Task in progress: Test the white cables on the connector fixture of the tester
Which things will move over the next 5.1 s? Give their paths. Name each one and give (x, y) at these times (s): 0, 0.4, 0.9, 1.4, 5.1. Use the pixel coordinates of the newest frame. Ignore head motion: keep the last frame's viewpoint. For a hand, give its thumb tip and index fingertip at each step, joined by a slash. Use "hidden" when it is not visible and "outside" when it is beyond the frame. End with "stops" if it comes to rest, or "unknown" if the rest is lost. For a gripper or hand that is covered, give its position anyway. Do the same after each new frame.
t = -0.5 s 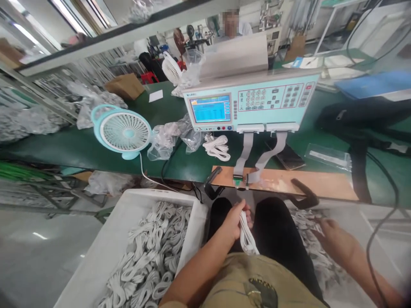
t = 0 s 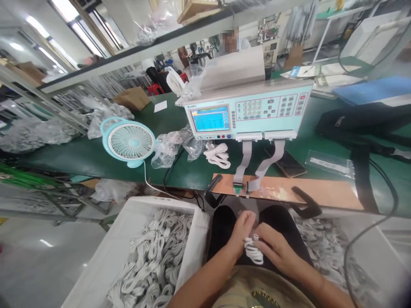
coiled white cable: (254, 251) (246, 229) (249, 217) (248, 217) (242, 216)
left hand: (253, 213)/(255, 218) (247, 221)/(244, 220) (239, 218)/(243, 211) (242, 204)/(242, 208) (136, 244)/(139, 240)
right hand: (257, 241)/(254, 246) (246, 210)/(246, 217) (247, 201)/(247, 208) (246, 202)/(247, 210) (243, 199)/(241, 201)

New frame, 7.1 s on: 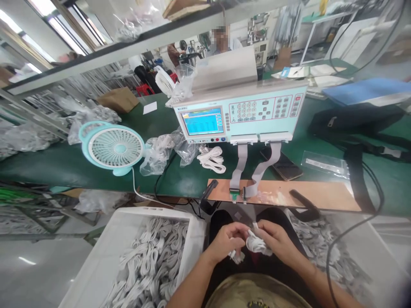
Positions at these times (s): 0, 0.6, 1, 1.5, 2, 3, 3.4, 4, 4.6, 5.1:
coiled white cable: (256, 244) (245, 225) (246, 224) (243, 224) (244, 223) (242, 220) (243, 223) (322, 240) hidden hidden
coiled white cable: (236, 254) (234, 237) (232, 233) (238, 229) (237, 227) (239, 222) (239, 227) (253, 251) (248, 234) (245, 230)
left hand: (249, 240)/(251, 232) (239, 211)/(240, 219) (235, 209)/(236, 218) (235, 206)/(235, 217) (236, 206)/(235, 216) (237, 203)/(232, 214) (237, 205)/(234, 215) (244, 214)/(247, 223) (248, 220)/(245, 222) (242, 218)/(239, 220)
right hand: (255, 229)/(257, 239) (245, 209)/(246, 218) (243, 206)/(244, 214) (243, 207)/(243, 214) (242, 206)/(239, 210) (242, 208)/(241, 209) (242, 208)/(243, 213) (307, 236)/(309, 239) (255, 233)/(256, 238) (244, 217)/(244, 222)

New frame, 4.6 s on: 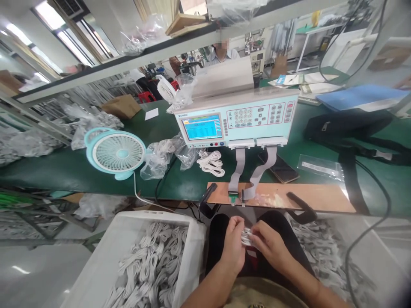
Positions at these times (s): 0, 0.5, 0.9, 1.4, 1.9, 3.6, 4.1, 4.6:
coiled white cable: (247, 237) (245, 234) (247, 228) (248, 227) (244, 224) (252, 214) (252, 214) (246, 218)
left hand: (246, 222)/(243, 224) (240, 220)/(238, 222) (239, 216)/(238, 218) (238, 216)/(240, 223) (233, 209)/(234, 218) (138, 296)/(136, 278) (136, 296)/(141, 283) unknown
right hand: (253, 235)/(254, 239) (242, 219)/(243, 224) (243, 213)/(244, 219) (243, 212)/(245, 218) (241, 210)/(242, 215) unknown

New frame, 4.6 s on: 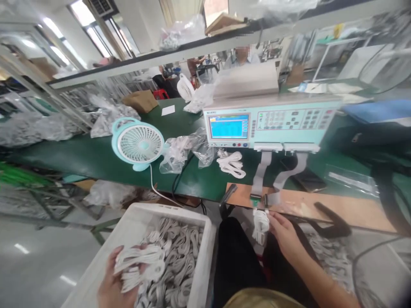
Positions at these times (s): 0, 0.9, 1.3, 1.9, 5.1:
coiled white cable: (261, 225) (259, 239) hidden hidden hidden
coiled white cable: hidden hidden (281, 259) (288, 264) (262, 229)
coiled white cable: hidden hidden (276, 277) (272, 242) hidden
right hand: (266, 215)/(263, 217) (276, 226)/(277, 237) (307, 254)/(303, 251) (285, 245)/(281, 247) (265, 215)/(262, 218)

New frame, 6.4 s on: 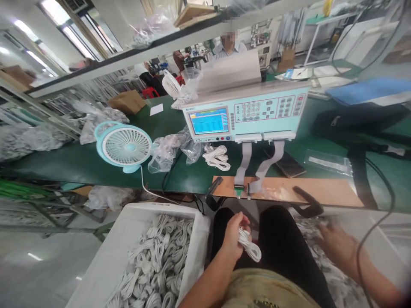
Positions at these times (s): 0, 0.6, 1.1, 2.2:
coiled white cable: (250, 246) (262, 243) (254, 252) (249, 217)
left hand: (243, 212)/(246, 221) (263, 228)/(260, 233) (255, 222)/(252, 232) (242, 207)/(244, 209)

